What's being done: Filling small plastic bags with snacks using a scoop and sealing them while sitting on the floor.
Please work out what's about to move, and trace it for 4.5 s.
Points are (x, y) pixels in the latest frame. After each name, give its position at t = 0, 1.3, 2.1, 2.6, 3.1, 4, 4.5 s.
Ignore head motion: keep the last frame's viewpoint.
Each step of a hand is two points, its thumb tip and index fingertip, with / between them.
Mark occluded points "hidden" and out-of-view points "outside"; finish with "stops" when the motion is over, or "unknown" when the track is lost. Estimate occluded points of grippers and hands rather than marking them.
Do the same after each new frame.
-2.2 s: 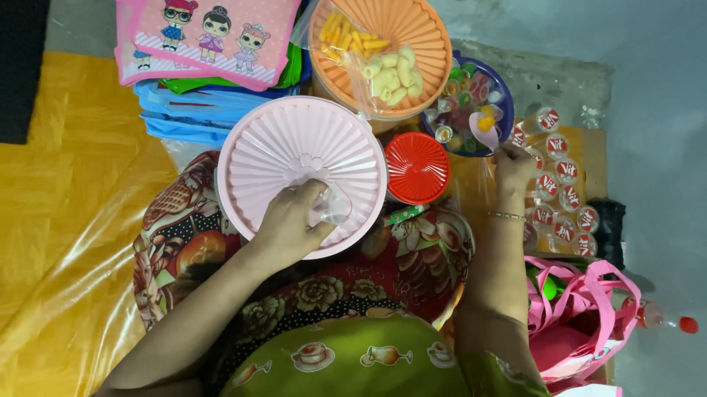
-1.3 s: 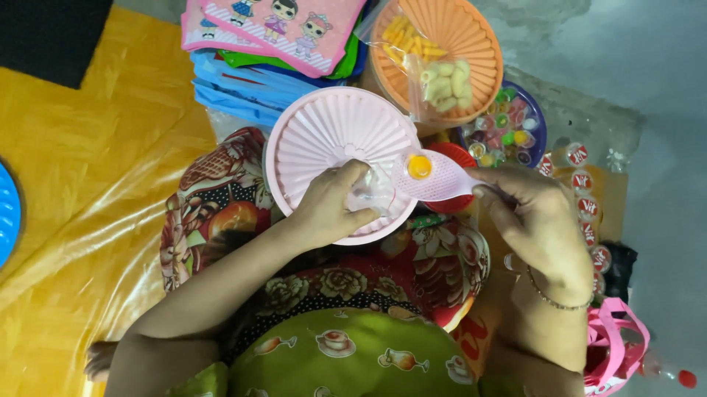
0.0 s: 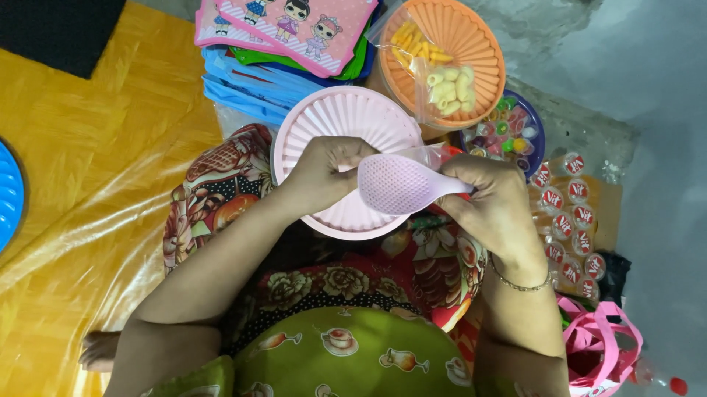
pink plastic scoop: (403, 184) (359, 209) (531, 165) (546, 151) (533, 149) (526, 154) (536, 150)
small clear zip bag: (351, 168) (380, 170) (372, 178) (368, 179) (373, 181) stops
left hand: (374, 172)/(378, 165) (392, 183)/(378, 142) (373, 196)/(375, 144) (370, 200)/(361, 152) (376, 201)/(364, 155) (378, 207)/(369, 150) (387, 206)/(374, 155)
right hand: (440, 193)/(439, 191) (380, 197)/(386, 181) (538, 191)/(542, 182) (556, 180)/(550, 179) (540, 171)/(536, 165) (528, 181)/(532, 176) (538, 186)/(547, 178)

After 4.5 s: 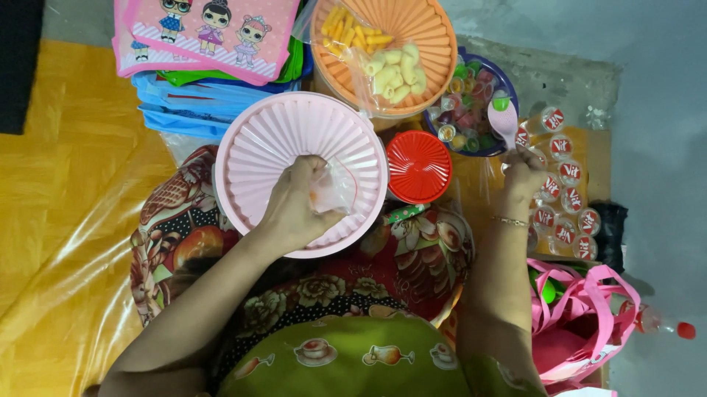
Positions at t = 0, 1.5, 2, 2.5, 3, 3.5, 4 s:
pink plastic scoop: (504, 119) (345, 172) (331, 160) (348, 133) (332, 156) (360, 152) (362, 168)
orange jelly cup: (313, 197) hidden hidden (333, 210) (351, 217) (351, 211) (344, 197)
green jelly cup: (500, 103) (321, 185) (321, 190) (335, 192) (333, 205) (333, 213) (327, 192)
left hand: (346, 212)/(323, 162) (342, 200)/(317, 166) (339, 188)/(318, 170) (322, 213)/(324, 195) (345, 215)/(348, 194) (342, 202)/(342, 185) (337, 222)/(337, 183)
right hand: (511, 155)/(520, 145) (398, 199)/(388, 197) (328, 185)/(337, 163) (347, 165)/(357, 169) (345, 180)/(353, 151) (363, 176)/(360, 180) (356, 198)/(359, 195)

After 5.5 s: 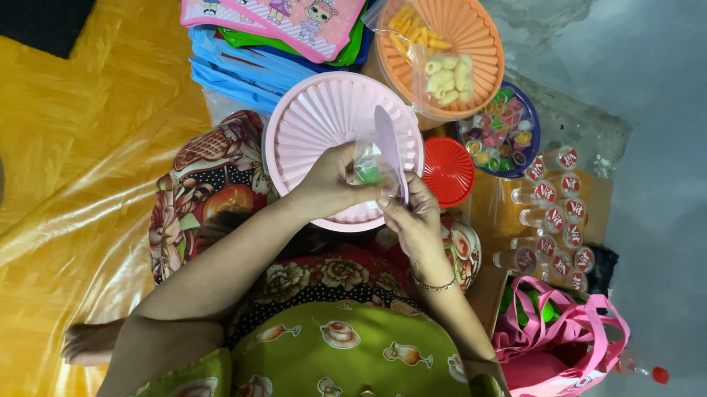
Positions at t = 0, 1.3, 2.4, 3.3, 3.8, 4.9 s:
pink plastic scoop: (389, 146) (397, 137) (411, 146) (397, 143) (446, 140) (346, 152)
small clear zip bag: (372, 168) (382, 182) stops
orange jelly cup: hidden (387, 204) (388, 207) (384, 210) (371, 208) (377, 186)
green jelly cup: (369, 173) (374, 182) (381, 183) (367, 205) (358, 207) hidden
left hand: (385, 195)/(388, 166) (382, 204)/(390, 170) (379, 204)/(391, 161) (373, 191)/(385, 163) (377, 192)/(380, 195) (393, 204)/(393, 144)
right hand: (381, 197)/(389, 184) (400, 189)/(398, 182) (397, 199)/(403, 192) (390, 199)/(399, 192) (419, 183)/(426, 168) (399, 172)/(402, 171)

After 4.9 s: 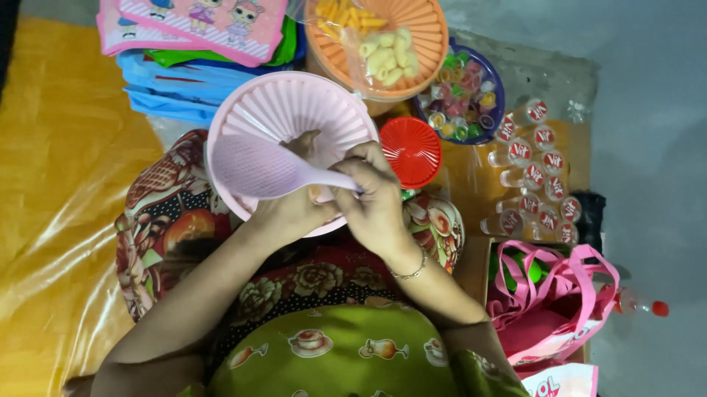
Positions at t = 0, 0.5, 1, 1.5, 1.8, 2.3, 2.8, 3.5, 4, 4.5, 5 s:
pink plastic scoop: (268, 169) (281, 177) (385, 89) (531, 98) (513, 100) (462, 87) (456, 107) (431, 112) (435, 116) (431, 117) (436, 127)
small clear zip bag: (321, 193) (321, 154) (277, 141) (249, 137) (248, 145) (254, 149) (258, 154) (262, 159) (268, 165) (273, 165) (279, 169)
orange jelly cup: (315, 193) (302, 187) (291, 182) (274, 173) (277, 180) (283, 184) (285, 187) (287, 193) (289, 199) (291, 199) (295, 203)
green jelly cup: hidden hidden hidden (250, 153) (248, 164) (258, 170) (264, 175) (264, 180) (260, 184) (266, 185) (271, 190)
left hand: (341, 205)/(323, 147) (342, 180)/(326, 159) (309, 153)/(279, 130) (286, 149)/(247, 118) (293, 157)/(252, 140) (297, 161)/(257, 145) (299, 168)/(263, 149) (300, 171)/(265, 153) (303, 177)/(275, 159) (306, 180)/(279, 163) (312, 183)/(287, 165)
right hand: (330, 175)/(331, 174) (330, 183)/(327, 161) (428, 128)/(423, 120) (530, 138)/(532, 135) (524, 138)/(521, 130) (476, 120)/(474, 115) (478, 131)/(481, 129) (451, 133)/(446, 132) (446, 131)/(451, 125) (447, 144)/(448, 141) (448, 159)/(451, 156)

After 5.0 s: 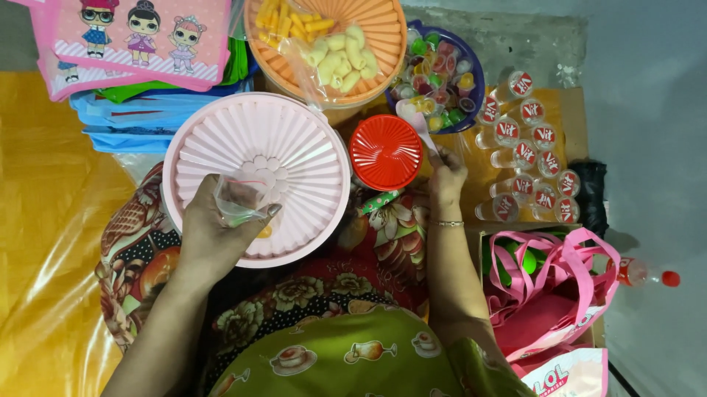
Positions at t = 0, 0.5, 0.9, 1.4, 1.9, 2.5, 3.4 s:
pink plastic scoop: (414, 118) (425, 121) (432, 124) (431, 124) (418, 115) (297, 151) (259, 158)
small clear zip bag: (241, 200) (247, 198) (254, 200) (257, 189) (255, 168) (278, 166) (264, 193)
orange jelly cup: (264, 230) (268, 230) (271, 233) (275, 226) (258, 216) (263, 215) (269, 214)
green jelly cup: (236, 222) (242, 220) (246, 221) (251, 210) hidden hidden (254, 211)
white jelly cup: (408, 111) (424, 114) (432, 118) (428, 116) (412, 103) (283, 167) (272, 186)
left hand: (278, 208)/(250, 193) (281, 210)/(252, 192) (283, 208)/(259, 193) (288, 207)/(258, 185) (284, 193)/(250, 166) (284, 189)/(261, 164) (270, 211)/(273, 169)
right hand: (432, 149)/(435, 146) (440, 153)/(444, 149) (449, 158)/(453, 153) (450, 158)/(456, 154) (456, 152)/(460, 141) (356, 175)/(341, 162) (284, 174)/(286, 165)

